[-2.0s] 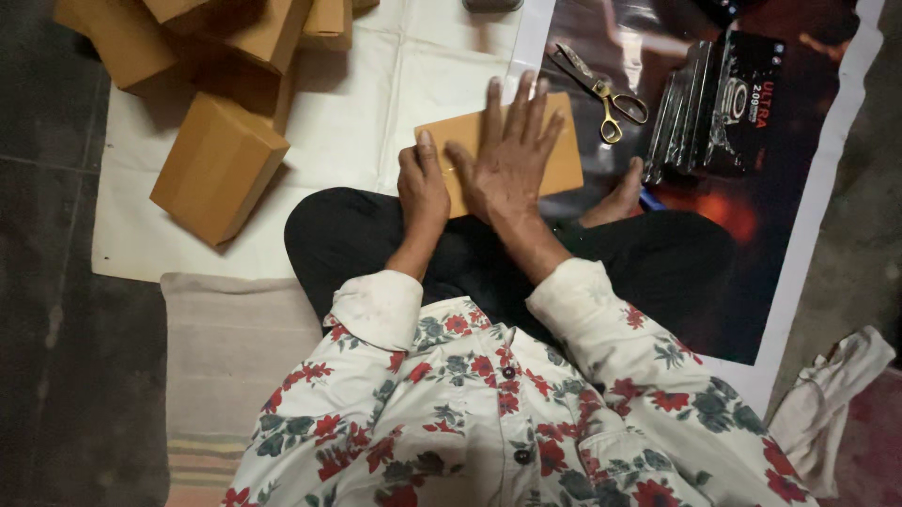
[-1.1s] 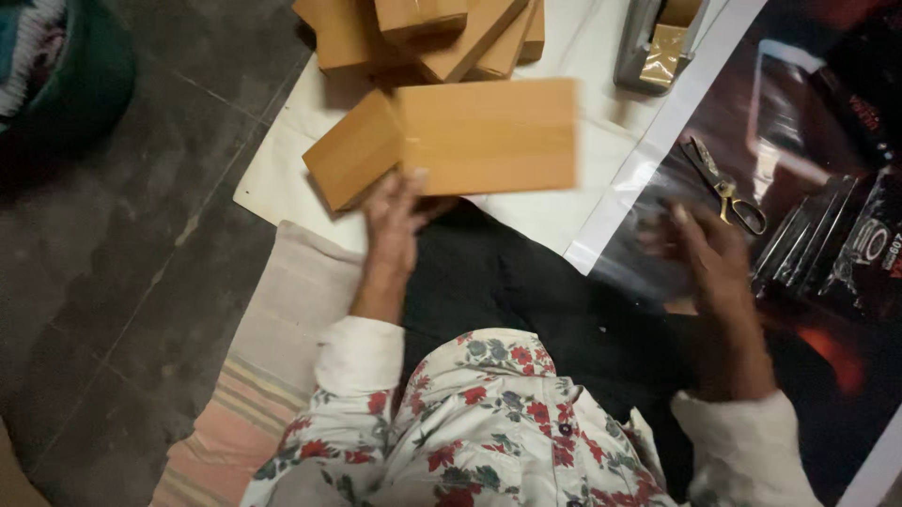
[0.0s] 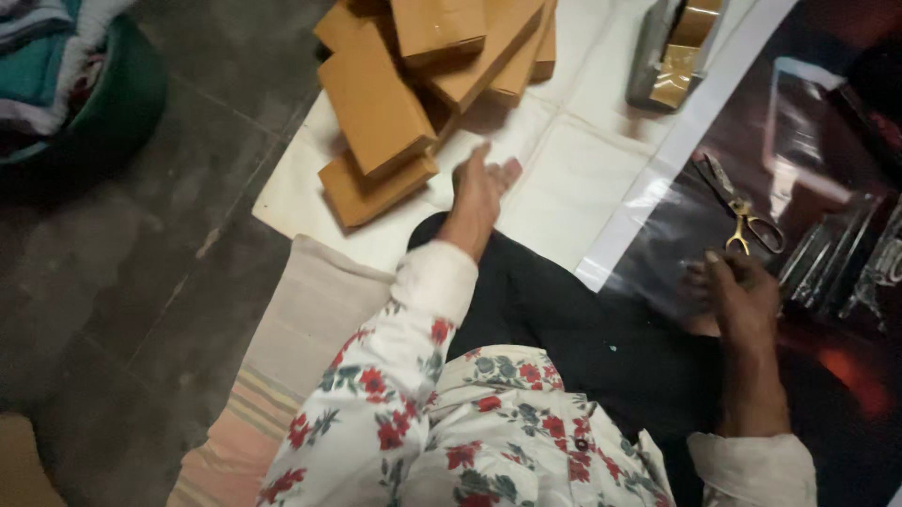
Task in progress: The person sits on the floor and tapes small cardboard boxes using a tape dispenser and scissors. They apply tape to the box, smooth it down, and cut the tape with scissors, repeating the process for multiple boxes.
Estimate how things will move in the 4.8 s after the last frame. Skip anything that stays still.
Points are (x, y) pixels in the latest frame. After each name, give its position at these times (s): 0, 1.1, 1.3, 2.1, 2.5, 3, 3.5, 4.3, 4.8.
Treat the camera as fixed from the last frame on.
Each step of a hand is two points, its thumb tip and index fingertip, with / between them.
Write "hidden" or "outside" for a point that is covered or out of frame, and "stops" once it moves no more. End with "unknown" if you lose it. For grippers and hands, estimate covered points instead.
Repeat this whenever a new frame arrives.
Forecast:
gold-handled scissors: (740, 208) (740, 208) (748, 192) (753, 192) (763, 191) (754, 192) (747, 198) (745, 215) (745, 215)
left hand: (485, 141)/(487, 145) (589, 249)/(584, 230) (590, 258)/(583, 244) (574, 239)/(585, 221) (583, 230)/(588, 216) (615, 250)/(603, 238) (626, 264)/(612, 252) (631, 275)/(619, 262) (628, 274)/(616, 263)
right hand: (711, 258)/(709, 255) (719, 244)/(708, 239) (810, 206)/(797, 201) (798, 176)/(794, 175) (780, 228)/(770, 229) (785, 210)/(777, 211) (773, 210)/(772, 206) outside outside

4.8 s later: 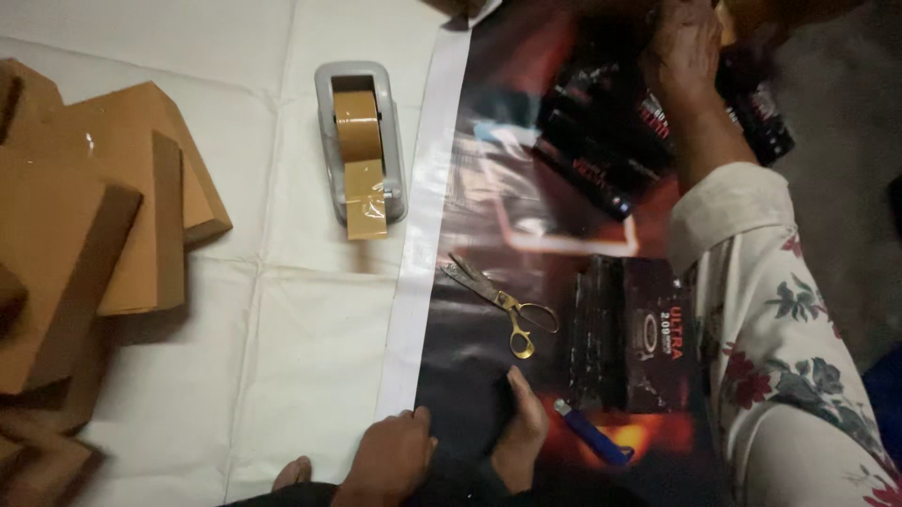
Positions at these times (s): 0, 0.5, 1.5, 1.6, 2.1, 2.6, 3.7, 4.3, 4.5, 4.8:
small brown cardboard box: hidden (531, 130) (451, 349) (448, 358) (421, 382) (425, 393) (407, 349) (399, 316) stops
left hand: (434, 441)/(417, 430) (402, 362)/(394, 348) (414, 360)/(413, 348) (420, 359)/(407, 349) (417, 385)/(401, 347) (422, 391)/(411, 356) (405, 336)/(402, 323) (394, 308)/(392, 293) stops
right hand: (662, 38)/(665, 16) (560, 239)/(554, 227) (448, 387)/(489, 346) (441, 393)/(460, 359) (432, 408)/(437, 371) (425, 419)/(430, 371) (409, 353)/(414, 338) (418, 299)/(412, 294) (421, 294)/(412, 292) (421, 294)/(416, 286)

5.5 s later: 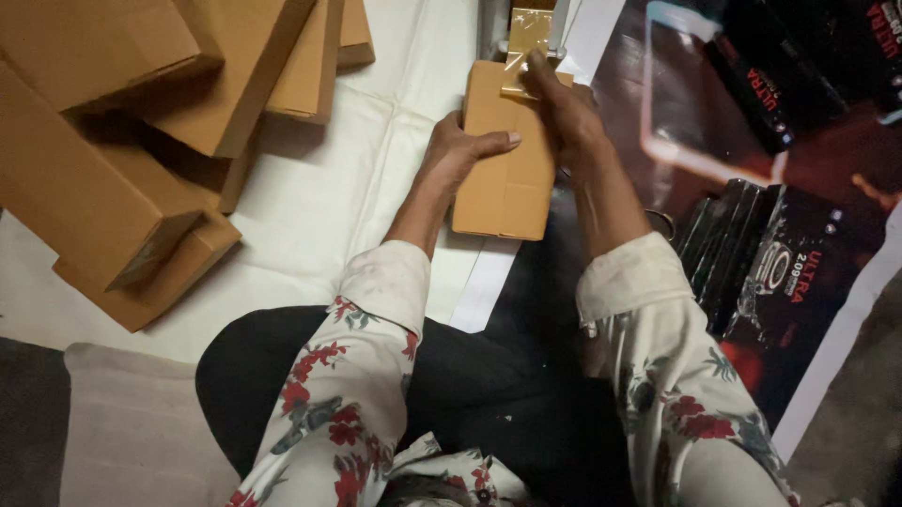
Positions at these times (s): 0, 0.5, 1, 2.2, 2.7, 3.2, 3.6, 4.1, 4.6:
small brown cardboard box: (509, 151) (513, 149) (523, 188) (502, 213) (500, 249) (500, 249) (502, 248) stops
left hand: (515, 137)/(501, 115) (516, 138)/(501, 114) (417, 78)/(510, 106) (514, 207)/(486, 148) (503, 241)/(483, 190) (506, 239)/(490, 192) (515, 242)/(489, 199) stops
right hand: (535, 56)/(524, 76) (516, 89)/(518, 72) (521, 114)/(514, 115) (513, 178)/(549, 140) (498, 212)/(551, 178) (508, 222)/(549, 192) (568, 187)/(540, 183) (513, 192)/(552, 170) (570, 172)/(537, 155)

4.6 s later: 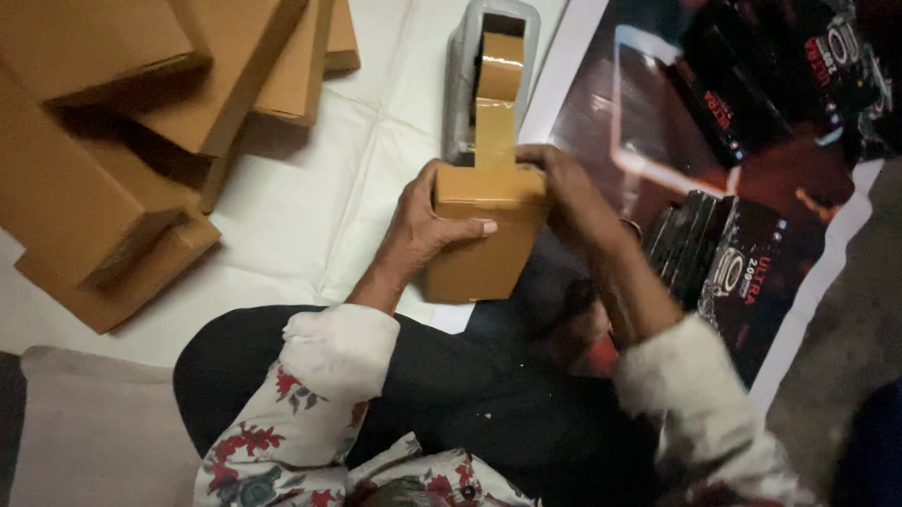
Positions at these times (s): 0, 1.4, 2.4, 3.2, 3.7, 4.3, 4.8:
small brown cardboard box: (483, 232) (497, 268) (461, 239) (463, 224) (464, 232) (466, 271) (486, 275)
grey tape dispenser with brown tape: (492, 80) (471, 100) (496, 81) (491, 71) (481, 67) (487, 65) (497, 92)
left hand: (493, 226)/(468, 187) (426, 173)/(425, 178) (396, 99)/(471, 154) (415, 122)/(471, 145) (363, 118)/(460, 156) (372, 111)/(478, 141) (375, 140)/(472, 154)
right hand: (541, 163)/(512, 152) (512, 265)/(503, 208) (474, 242)/(473, 212) (466, 232)/(489, 187) (471, 239)/(480, 200) (495, 285)/(496, 242) (599, 269)/(516, 254)

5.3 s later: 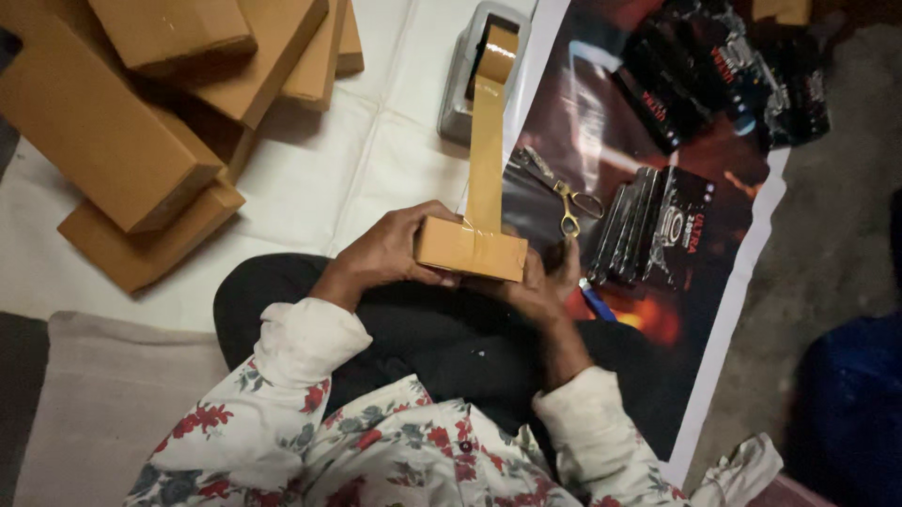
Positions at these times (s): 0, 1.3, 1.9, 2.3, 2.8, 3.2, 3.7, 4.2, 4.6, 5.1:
small brown cardboard box: (472, 251) (474, 255) (475, 249) (479, 253) (487, 228) (482, 226) (476, 236) (476, 239) (483, 238) (488, 236)
grey tape dispenser with brown tape: (485, 73) (485, 73) (485, 73) (499, 84) (505, 67) (524, 66) stops
left hand: (452, 288)/(461, 232) (449, 289)/(456, 240) (416, 228)/(439, 202) (464, 159)/(462, 145) (471, 128)/(468, 120) (479, 202)/(474, 212) (474, 215)/(460, 198) (466, 191)/(453, 182) (465, 173)/(460, 178) (476, 170)/(471, 173)
right hand: (476, 287)/(477, 250) (548, 239)/(491, 253) (505, 223)/(484, 224) (507, 224)/(484, 223) (513, 218)/(504, 190) (508, 216)/(502, 188) (503, 199)/(497, 184) (502, 200)/(500, 183) (519, 187)/(503, 180) (519, 184)/(504, 182)

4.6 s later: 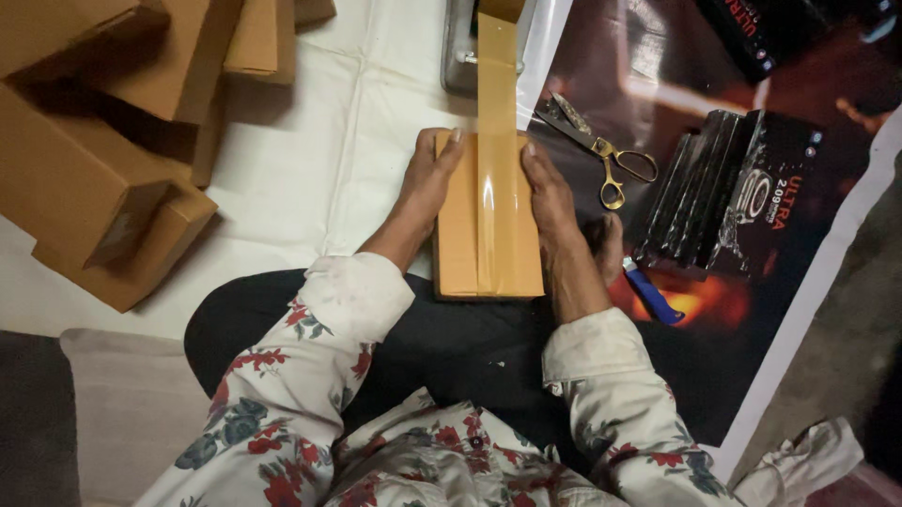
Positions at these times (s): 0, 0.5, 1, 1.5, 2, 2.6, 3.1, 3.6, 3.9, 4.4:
small brown cardboard box: (488, 215) (491, 216) (496, 216) (504, 216) stops
left hand: (459, 136)/(456, 139) (470, 136)/(466, 137) (466, 133)/(462, 137) (469, 133)/(468, 135) (468, 138)/(468, 141) (470, 137)/(469, 139) (470, 138)/(468, 138) (470, 139)/(470, 142) (471, 136)/(470, 135) (504, 156)/(470, 135)
right hand: (531, 149)/(511, 137) (529, 146)/(511, 142) (540, 141)/(517, 132) (547, 138)/(522, 131) (545, 135)/(520, 131) (549, 135)/(522, 129) (546, 135)/(519, 128) (549, 135)/(521, 128) (551, 135)/(525, 125) (544, 164)/(539, 135)

